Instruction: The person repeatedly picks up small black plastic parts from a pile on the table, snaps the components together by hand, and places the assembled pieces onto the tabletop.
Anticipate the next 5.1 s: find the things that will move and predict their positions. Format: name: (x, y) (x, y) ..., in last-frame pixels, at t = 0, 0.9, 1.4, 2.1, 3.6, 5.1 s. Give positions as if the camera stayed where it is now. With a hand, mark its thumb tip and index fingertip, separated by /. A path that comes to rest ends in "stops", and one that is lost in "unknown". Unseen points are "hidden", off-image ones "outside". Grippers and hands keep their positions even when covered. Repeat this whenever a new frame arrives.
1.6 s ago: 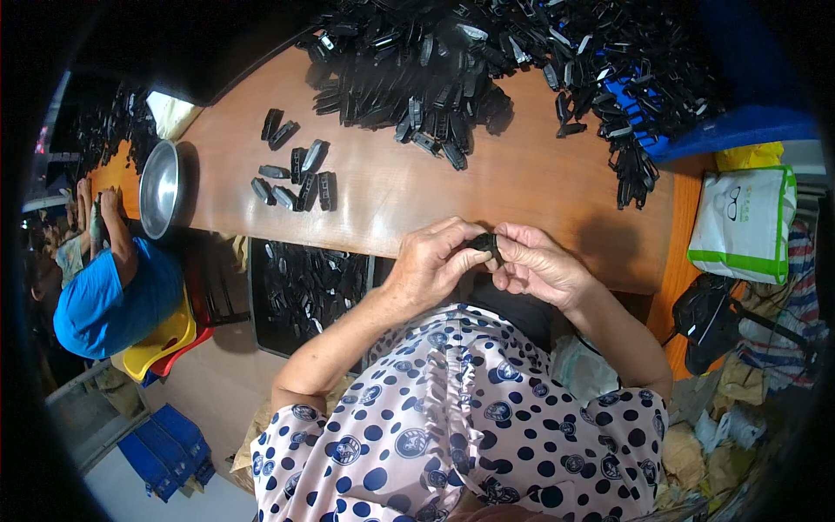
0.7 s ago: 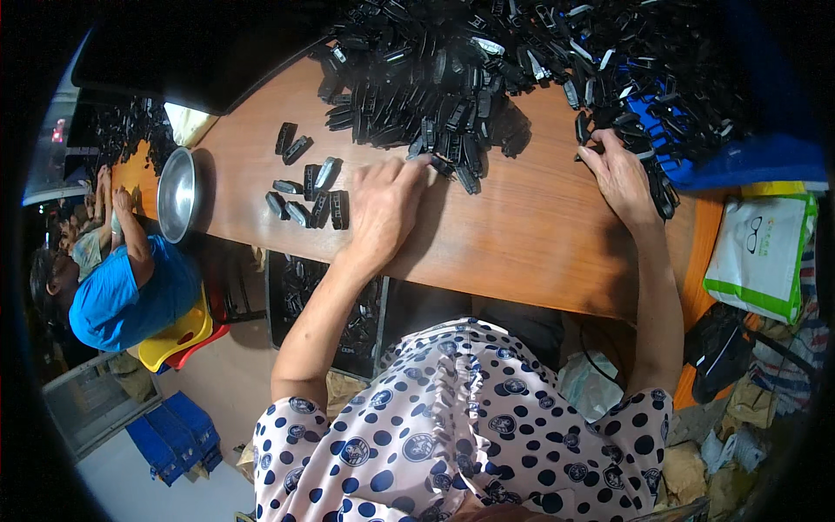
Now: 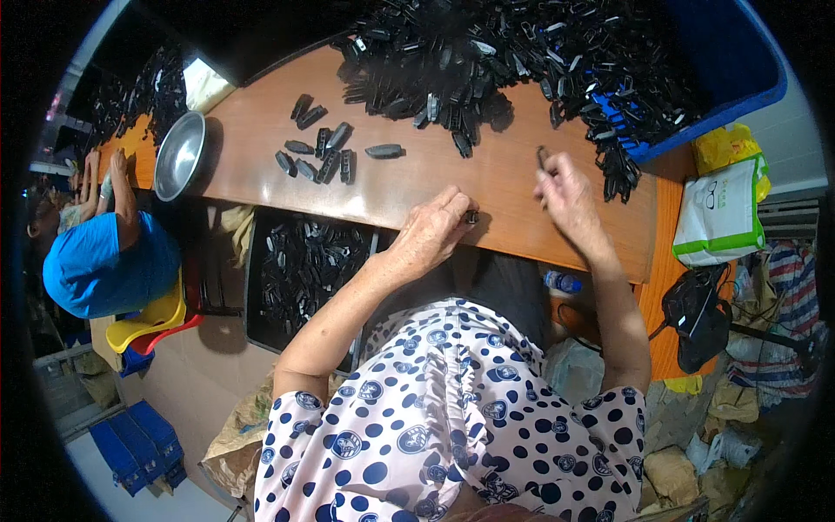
black plastic shell: (470, 217) (490, 227) (491, 254) (480, 198) hidden hidden
black plastic loop clip: (543, 158) (514, 234) hidden hidden hidden hidden
black plastic loop clip: hidden hidden hidden hidden (544, 158) (515, 208)
left hand: (456, 224)/(464, 208) (488, 241)/(492, 218) (486, 263)/(487, 242) (484, 191)/(491, 194) (496, 187)/(498, 175) (497, 221)/(493, 199)
right hand: (542, 179)/(549, 175) (520, 247)/(521, 235) (504, 256)/(505, 256) (499, 199)/(488, 205) (554, 159)/(546, 143) (526, 204)/(527, 199)

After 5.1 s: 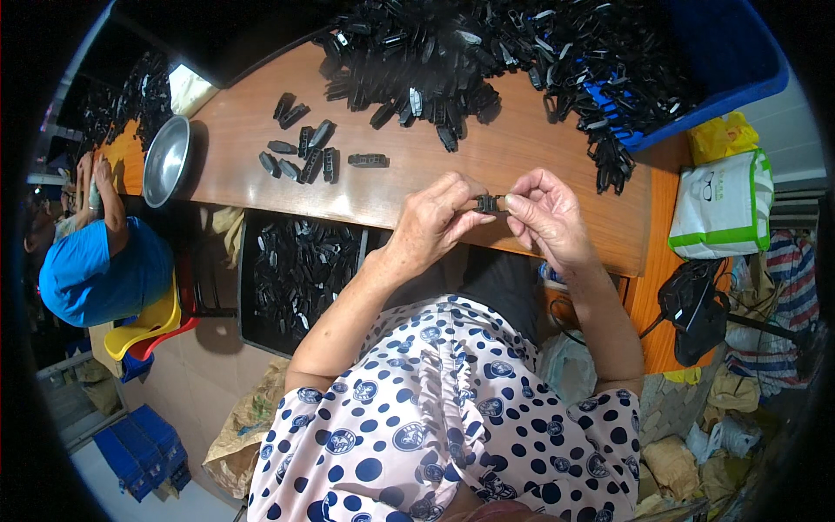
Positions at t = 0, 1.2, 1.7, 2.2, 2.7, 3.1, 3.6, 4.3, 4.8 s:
black plastic shell: (368, 161) (368, 161) (368, 161) (319, 121) hidden hidden hidden hidden hidden
black plastic shell: (484, 204) (461, 200) hidden hidden hidden hidden hidden hidden hidden
black plastic shell: hidden hidden hidden hidden hidden hidden hidden (415, 170) (416, 191)
left hand: (484, 217)/(479, 194) (467, 209)/(461, 200) (338, 175)/(325, 165) (342, 127)/(322, 94) (269, 183)/(262, 171) (333, 186)/(331, 167) (441, 144)/(452, 134) (411, 169)/(420, 157) (410, 190)/(421, 174)
right hand: (514, 199)/(515, 193) (471, 213)/(455, 211) (480, 204)/(484, 203) (480, 202)/(486, 207) (478, 203)/(481, 202) (508, 177)/(512, 173) (561, 117)/(553, 106) (548, 138)/(538, 123) (514, 148)/(508, 135)

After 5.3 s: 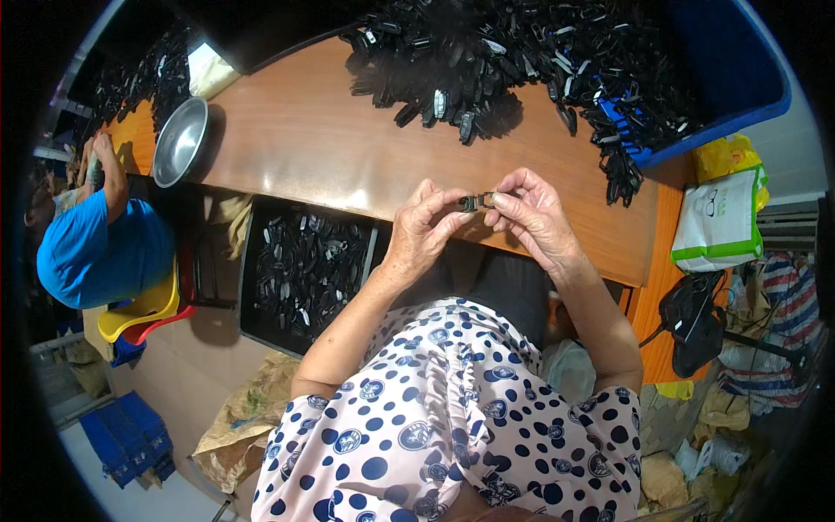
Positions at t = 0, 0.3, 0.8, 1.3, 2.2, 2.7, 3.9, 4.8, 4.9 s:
black plastic shell: (467, 202) (472, 210) (477, 230) (498, 205) hidden hidden hidden hidden hidden
black plastic shell: hidden hidden hidden hidden hidden (454, 176) (481, 228) (487, 200) (476, 178)
black plastic loop clip: hidden hidden hidden hidden hidden (537, 148) (495, 229) hidden hidden
left hand: (464, 215)/(465, 194) (469, 222)/(469, 203) (475, 239)/(477, 219) (493, 206)/(496, 196) (451, 146)/(460, 138) (450, 182)/(450, 168) (480, 236)/(477, 220) (501, 195)/(509, 200) (496, 175)/(501, 179)
right hand: (500, 196)/(502, 188) (500, 205)/(501, 198) (494, 227)/(497, 227) (515, 197)/(476, 211) (577, 127)/(570, 118) (548, 152)/(542, 138) (504, 227)/(498, 224) (505, 210)/(480, 213) (507, 196)/(493, 191)

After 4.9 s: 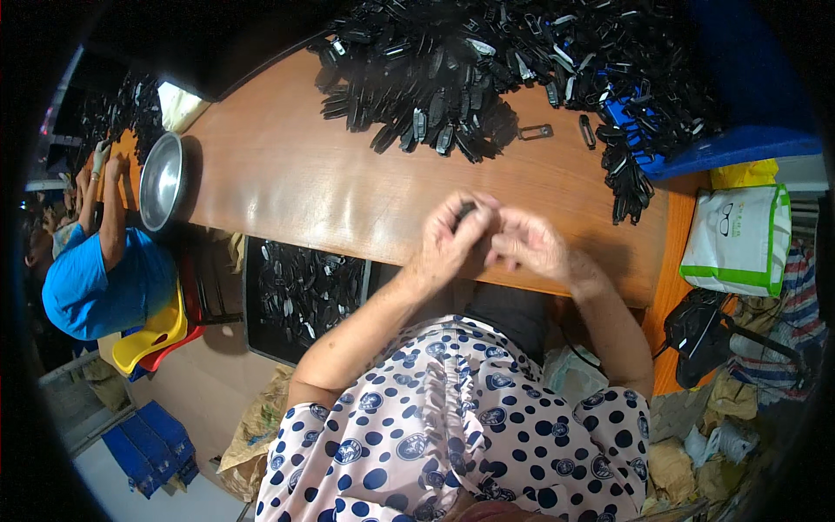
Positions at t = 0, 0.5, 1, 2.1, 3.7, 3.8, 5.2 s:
black plastic shell: (463, 214) (458, 225) (453, 235) hidden hidden hidden hidden
black plastic loop clip: (535, 132) (534, 127) (514, 206) hidden hidden hidden hidden
black plastic shell: hidden hidden (488, 204) (492, 271) (411, 301) (414, 304) (408, 328)
left hand: (486, 211)/(493, 211) (475, 146)/(492, 135) (478, 205)/(497, 186) (481, 280)/(483, 263) (413, 317)/(428, 286) (413, 324)/(428, 287) (419, 343)/(423, 311)
right hand: (499, 230)/(485, 221) (538, 138)/(539, 121) (526, 206)/(514, 190) (506, 275)/(509, 267) (416, 308)/(416, 288) (416, 308)/(419, 288) (417, 340)/(413, 330)

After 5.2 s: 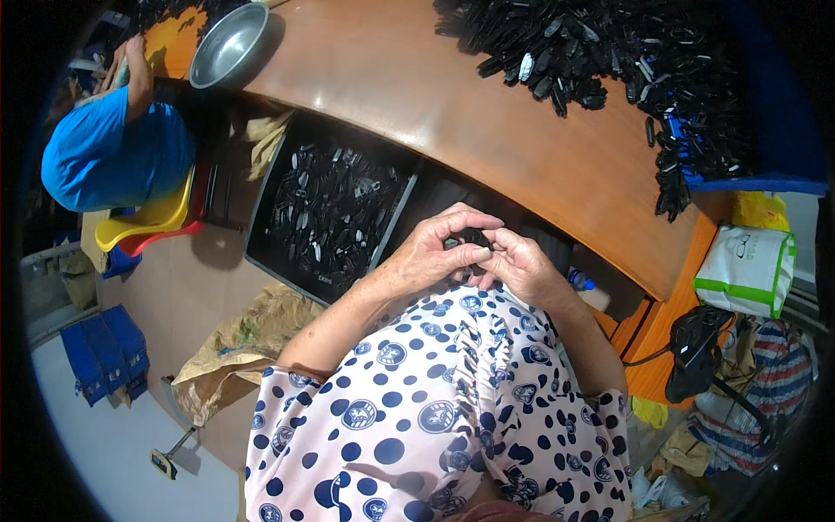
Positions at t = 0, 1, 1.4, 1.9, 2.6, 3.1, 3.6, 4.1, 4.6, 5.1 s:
black plastic shell: hidden hidden hidden hidden (522, 156) (533, 174) (533, 204) (556, 207) (570, 176) (577, 177)
black plastic loop clip: hidden hidden hidden hidden (558, 160) (563, 179) hidden hidden hidden hidden
left hand: (487, 251)/(494, 224) (431, 248)/(435, 238) (455, 121)/(456, 105) (469, 74)/(472, 64) (519, 170)/(525, 149) (528, 185)/(536, 167) (526, 212)/(531, 191) (551, 217)/(554, 203) (583, 175)/(585, 180) (592, 166)/(592, 178)
right hand: (476, 254)/(469, 247) (461, 282)/(454, 259) (612, 195)/(612, 187) (649, 131)/(652, 122) (571, 171)/(580, 161) (572, 190)/(582, 180) (552, 209)/(554, 206) (562, 209)/(546, 204) (576, 190)/(550, 187) (577, 204)/(568, 193)

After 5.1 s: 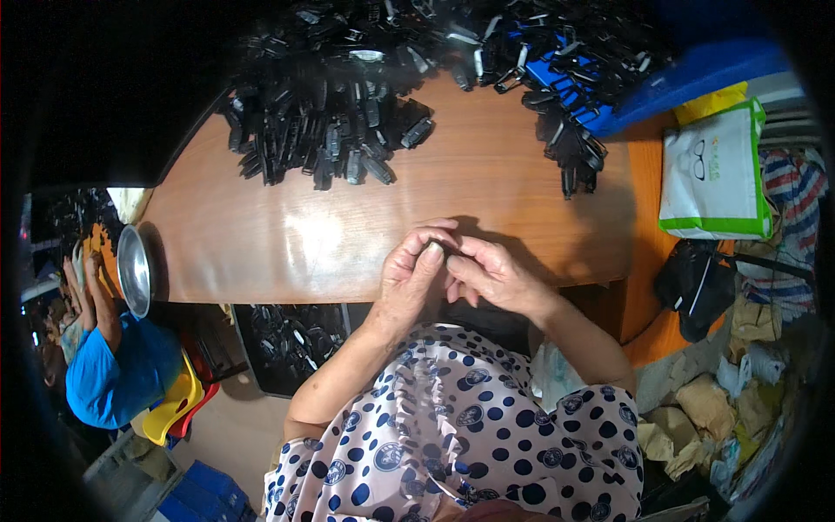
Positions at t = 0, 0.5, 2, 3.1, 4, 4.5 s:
black plastic shell: hidden hidden (400, 240) (407, 248) (358, 325) hidden
left hand: (434, 240)/(449, 242) (395, 163)/(368, 164) (406, 248)/(396, 233) (412, 258)/(402, 246) (375, 334)/(375, 317) (283, 317)/(267, 305)
right hand: (454, 268)/(445, 255) (568, 176)/(568, 163) (468, 165)/(450, 150) (418, 242)/(427, 234) (374, 334)/(360, 333) (409, 291)/(405, 274)

